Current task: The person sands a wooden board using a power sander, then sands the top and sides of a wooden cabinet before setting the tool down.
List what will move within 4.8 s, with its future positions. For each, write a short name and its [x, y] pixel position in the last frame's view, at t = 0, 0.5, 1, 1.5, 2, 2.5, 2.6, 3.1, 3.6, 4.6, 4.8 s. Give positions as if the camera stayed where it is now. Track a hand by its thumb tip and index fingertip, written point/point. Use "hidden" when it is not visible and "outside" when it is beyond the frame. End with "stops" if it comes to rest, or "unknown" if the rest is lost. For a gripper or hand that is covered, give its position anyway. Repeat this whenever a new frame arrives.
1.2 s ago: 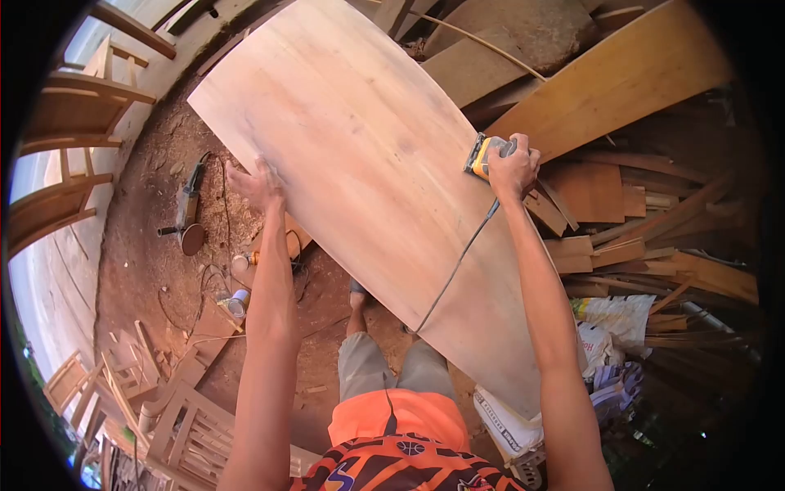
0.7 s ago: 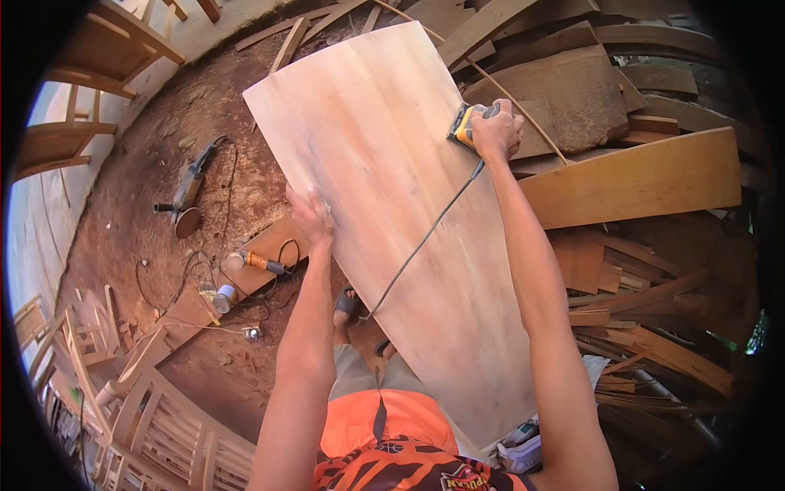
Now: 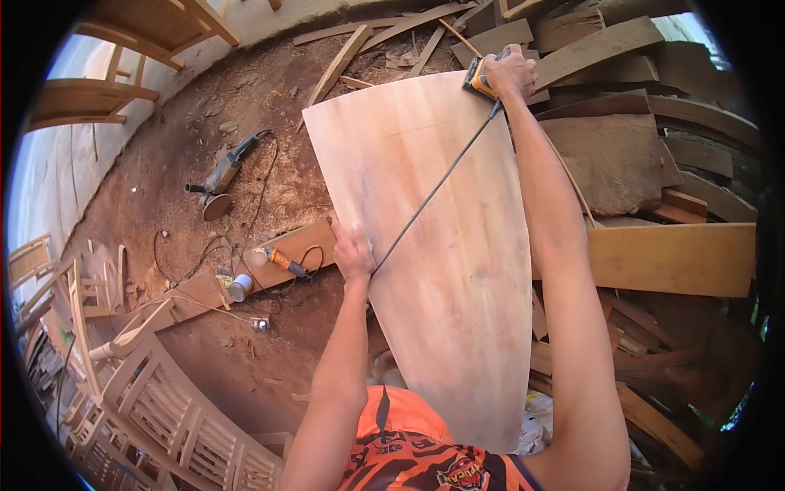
yellow and black corded palm sander: [486, 76] [471, 147] [480, 295] [481, 400] [475, 440] [471, 460] [468, 462] [443, 460] [431, 446] [428, 432] [403, 440]
left hand: [355, 226]/[334, 214] [358, 226]/[335, 213] [355, 227]/[340, 211] [314, 408]/[308, 401] [402, 422]/[399, 409] [367, 433]/[365, 423] [365, 438]/[363, 428] [277, 439]/[277, 433] [279, 452]/[278, 448] [304, 470]/[301, 465] [306, 466]/[304, 462]
right hand: [490, 59]/[508, 52] [476, 135]/[488, 116] [486, 293]/[503, 278] [476, 401]/[500, 396] [468, 439]/[488, 437] [470, 458]/[481, 460] [469, 461]/[478, 463] [451, 461]/[458, 463] [434, 447]/[451, 447] [428, 434]/[446, 430] [401, 441]/[413, 436]

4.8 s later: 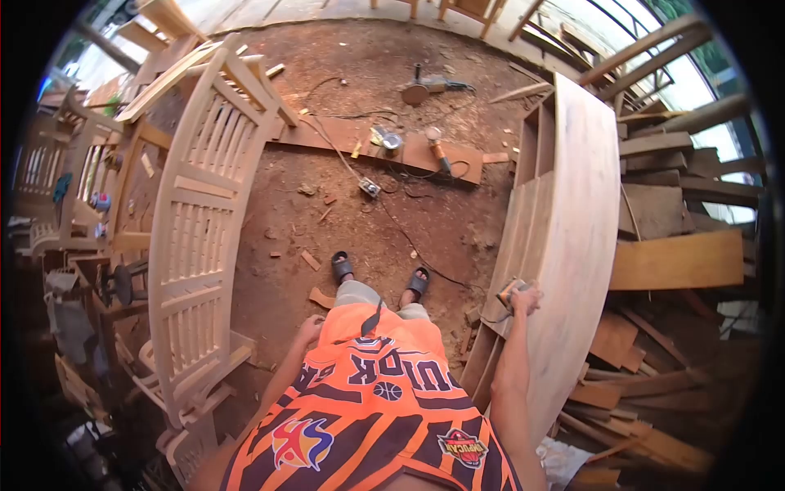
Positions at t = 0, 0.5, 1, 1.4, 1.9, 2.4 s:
yellow and black corded palm sander: [514, 295] [301, 235] [248, 201] [244, 167] [299, 168] [328, 239]
left hand: [326, 323]/[323, 320] [290, 258]/[281, 227] [268, 211]/[248, 178] [268, 165]/[256, 141] [298, 189]/[314, 164] [318, 257]/[340, 239]
right hand: [515, 292]/[533, 283] [308, 242]/[316, 217] [245, 209]/[244, 173] [244, 181]/[243, 155] [284, 176]/[310, 156] [313, 243]/[346, 240]

